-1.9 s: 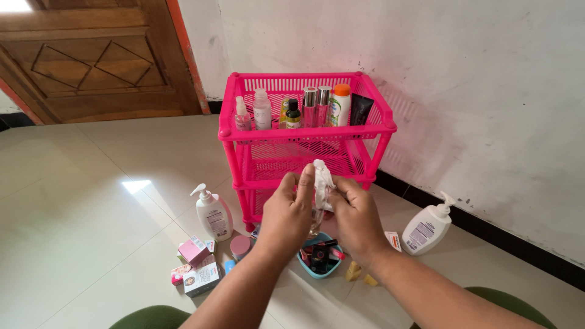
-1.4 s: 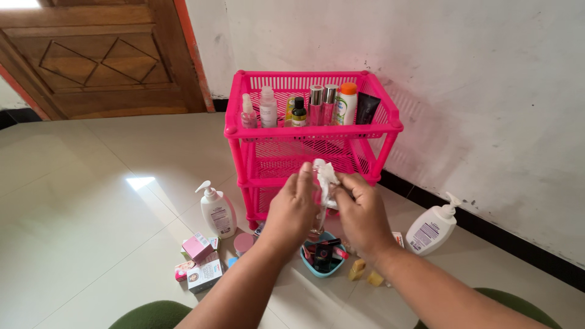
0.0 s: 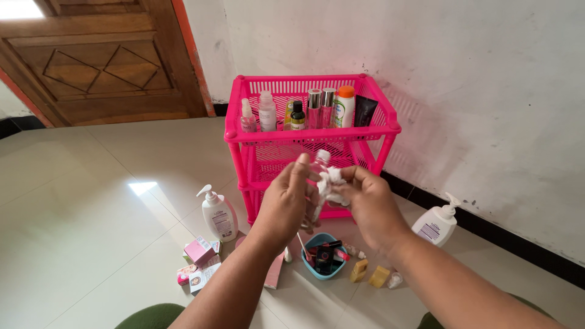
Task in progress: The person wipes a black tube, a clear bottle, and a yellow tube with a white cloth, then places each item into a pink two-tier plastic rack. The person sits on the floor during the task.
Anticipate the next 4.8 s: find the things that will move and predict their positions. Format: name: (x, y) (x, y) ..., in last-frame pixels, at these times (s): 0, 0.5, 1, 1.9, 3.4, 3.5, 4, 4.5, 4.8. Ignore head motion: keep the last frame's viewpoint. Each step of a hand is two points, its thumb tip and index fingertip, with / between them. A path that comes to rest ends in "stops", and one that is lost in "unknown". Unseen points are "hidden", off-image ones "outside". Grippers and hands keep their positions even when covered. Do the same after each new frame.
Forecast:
crumpled white cloth: (332, 185) (328, 173) (322, 172) (311, 178) (336, 175) (327, 176) (318, 179) (301, 195) (316, 193)
clear bottle with white cap: (315, 187) (309, 190) (310, 193) (304, 188) (304, 192) (301, 192) (302, 200) (291, 194) (297, 198)
left hand: (301, 160)/(317, 180) (292, 159)/(312, 179) (296, 161)/(313, 181) (277, 156)/(305, 188) (290, 161)/(306, 182) (285, 162)/(304, 184) (289, 167)/(309, 190) (271, 163)/(294, 181) (282, 163)/(304, 187)
right hand: (338, 181)/(332, 173) (330, 183)/(326, 165) (328, 181)/(319, 165) (323, 198)/(306, 179) (332, 182)/(326, 166) (326, 186)/(320, 170) (325, 191)/(312, 177) (315, 206)/(301, 195) (319, 204)/(308, 188)

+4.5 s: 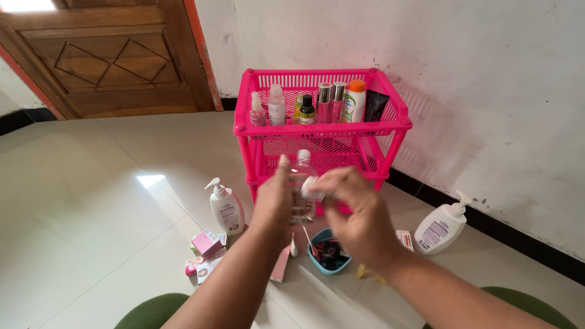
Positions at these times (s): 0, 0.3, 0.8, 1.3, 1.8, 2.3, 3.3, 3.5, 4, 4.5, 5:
crumpled white cloth: (313, 188) (328, 186) (337, 179) (313, 193) (333, 178) (336, 178) (297, 215) (318, 194) (334, 177) (316, 191) (307, 205)
clear bottle with white cap: (302, 188) (308, 192) (317, 199) (297, 188) (319, 200) (327, 208) (294, 179) (298, 181) (315, 201) (302, 194) (293, 185)
left hand: (283, 157)/(305, 175) (293, 157)/(314, 182) (305, 160)/(320, 185) (277, 151)/(292, 172) (302, 161)/(319, 187) (313, 172)/(313, 185) (270, 154)/(296, 163) (274, 153)/(298, 164) (296, 167)/(315, 185) (283, 165)/(304, 179) (272, 160)/(294, 172)
right hand: (327, 200)/(313, 188) (330, 197)/(319, 182) (333, 185)/(325, 170) (321, 205)/(309, 191) (337, 186)/(331, 175) (338, 184)/(335, 168) (310, 224)/(296, 215) (327, 213)/(308, 195) (335, 187)/(326, 172) (324, 204)/(313, 188) (320, 216)/(307, 202)

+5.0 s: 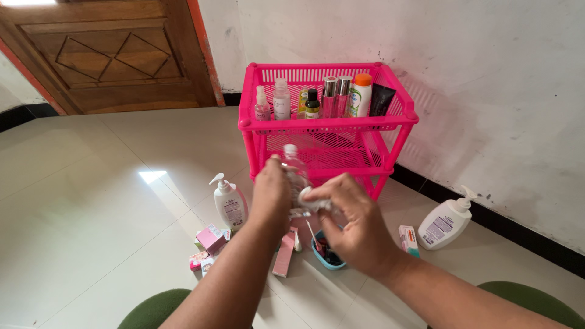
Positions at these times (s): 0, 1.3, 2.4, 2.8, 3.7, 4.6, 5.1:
crumpled white cloth: (311, 200) (327, 196) (337, 176) (308, 202) (343, 178) (337, 184) (344, 181)
clear bottle with white cap: (295, 180) (284, 183) (322, 197) (296, 176) (321, 194) (323, 199) (323, 202)
left hand: (274, 154)/(296, 167) (254, 150)/(276, 164) (301, 155)/(318, 177) (263, 138)/(300, 162) (303, 147)/(321, 182) (327, 171)/(310, 184) (308, 150)/(321, 187)
right hand: (324, 212)/(310, 197) (322, 204)/(317, 188) (334, 183)/(328, 168) (321, 211)/(305, 198) (338, 183)/(333, 172) (338, 188)/(327, 176) (353, 177)/(339, 167)

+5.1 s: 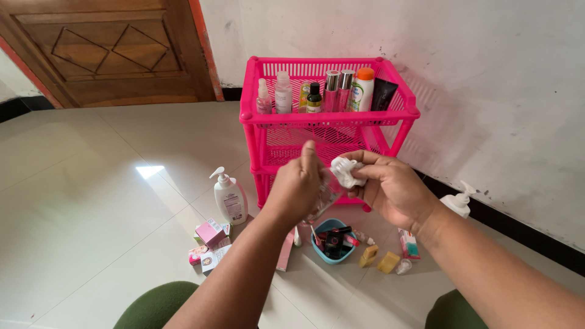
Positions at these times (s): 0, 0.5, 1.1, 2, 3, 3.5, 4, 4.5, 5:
crumpled white cloth: (346, 172) (312, 202) (317, 194) (353, 181) (426, 115) (418, 69) (405, 64) (408, 69) (432, 67)
clear bottle with white cap: (325, 193) (304, 168) (308, 171) (311, 160) (415, 99) (412, 49) (390, 62) (392, 74) (395, 77)
left hand: (310, 140)/(323, 178) (286, 138)/(308, 160) (290, 139)/(312, 161) (300, 132)/(306, 147) (234, 109)/(262, 114) (243, 107)/(273, 112) (251, 106)/(280, 117) (251, 107)/(281, 119) (247, 104)/(276, 111)
right hand: (356, 167)/(342, 158) (320, 213)/(307, 196) (326, 205)/(310, 188) (352, 167)/(337, 164) (419, 91)/(431, 91) (407, 47)/(425, 40) (383, 66)/(385, 63) (385, 70)/(383, 70) (416, 50)/(413, 52)

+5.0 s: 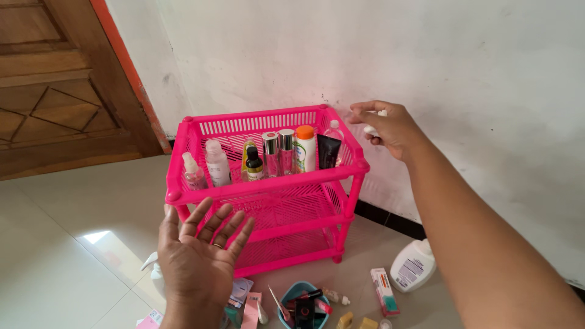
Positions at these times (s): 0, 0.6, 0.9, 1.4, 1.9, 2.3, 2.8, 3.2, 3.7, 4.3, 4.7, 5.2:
crumpled white cloth: (373, 128) (410, 205) (383, 262) (361, 259) (338, 254) (337, 243) (348, 269) (300, 310) (314, 274) outside (335, 271) (304, 306)
yellow tube bottle: (344, 324) (344, 324) (344, 324) (346, 323) (309, 310) (277, 292) (278, 303) (279, 310) (283, 307) (287, 304) (286, 314) (287, 311)
yellow tube cap: (347, 318) (347, 318) (347, 318) (335, 300) (320, 278) (296, 257) (295, 258) (295, 262) (302, 258) (311, 282) (309, 290) (309, 272)
left hand: (169, 208)/(212, 201) (205, 218)/(236, 214) (228, 219)/(254, 218) (211, 231)/(242, 235) (250, 264)/(250, 265) (290, 309)/(285, 294) (256, 284)/(283, 286) (256, 279)/(286, 294) (294, 327)/(290, 278) outside/(289, 276) (298, 317)/(290, 278) (266, 279)/(304, 299)
right hand: (355, 113)/(352, 113) (398, 219)/(395, 219) (378, 282)/(377, 276) (353, 314)/(347, 311) (330, 278)/(326, 268) (306, 230)/(303, 231) (342, 279)/(336, 254) (314, 321)/(292, 303) (316, 280)/(308, 260) outside/(285, 327) (333, 275)/(325, 258) (318, 317)/(300, 296)

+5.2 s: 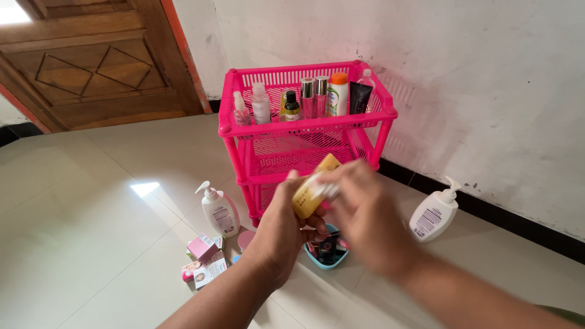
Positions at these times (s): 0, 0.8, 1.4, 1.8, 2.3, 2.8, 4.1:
crumpled white cloth: (323, 188) (351, 163) (356, 156) (300, 219) (375, 192) (362, 206) (379, 201)
yellow tube bottle: (308, 196) (314, 202) (309, 196) (302, 184) (315, 188) (322, 193) (319, 182)
yellow tube cap: (328, 165) (329, 171) (325, 165) (316, 158) (348, 174) (346, 178) (359, 170)
left hand: (293, 172)/(322, 197) (303, 185)/(313, 193) (305, 180)/(316, 196) (289, 175)/(309, 192) (325, 204)/(322, 166) (338, 197)/(318, 188) (329, 197)/(316, 167)
right hand: (333, 199)/(320, 179) (343, 170)/(340, 155) (353, 161)/(345, 145) (315, 229)/(295, 214) (367, 141)/(352, 179) (354, 152)/(346, 191) (359, 144)/(379, 183)

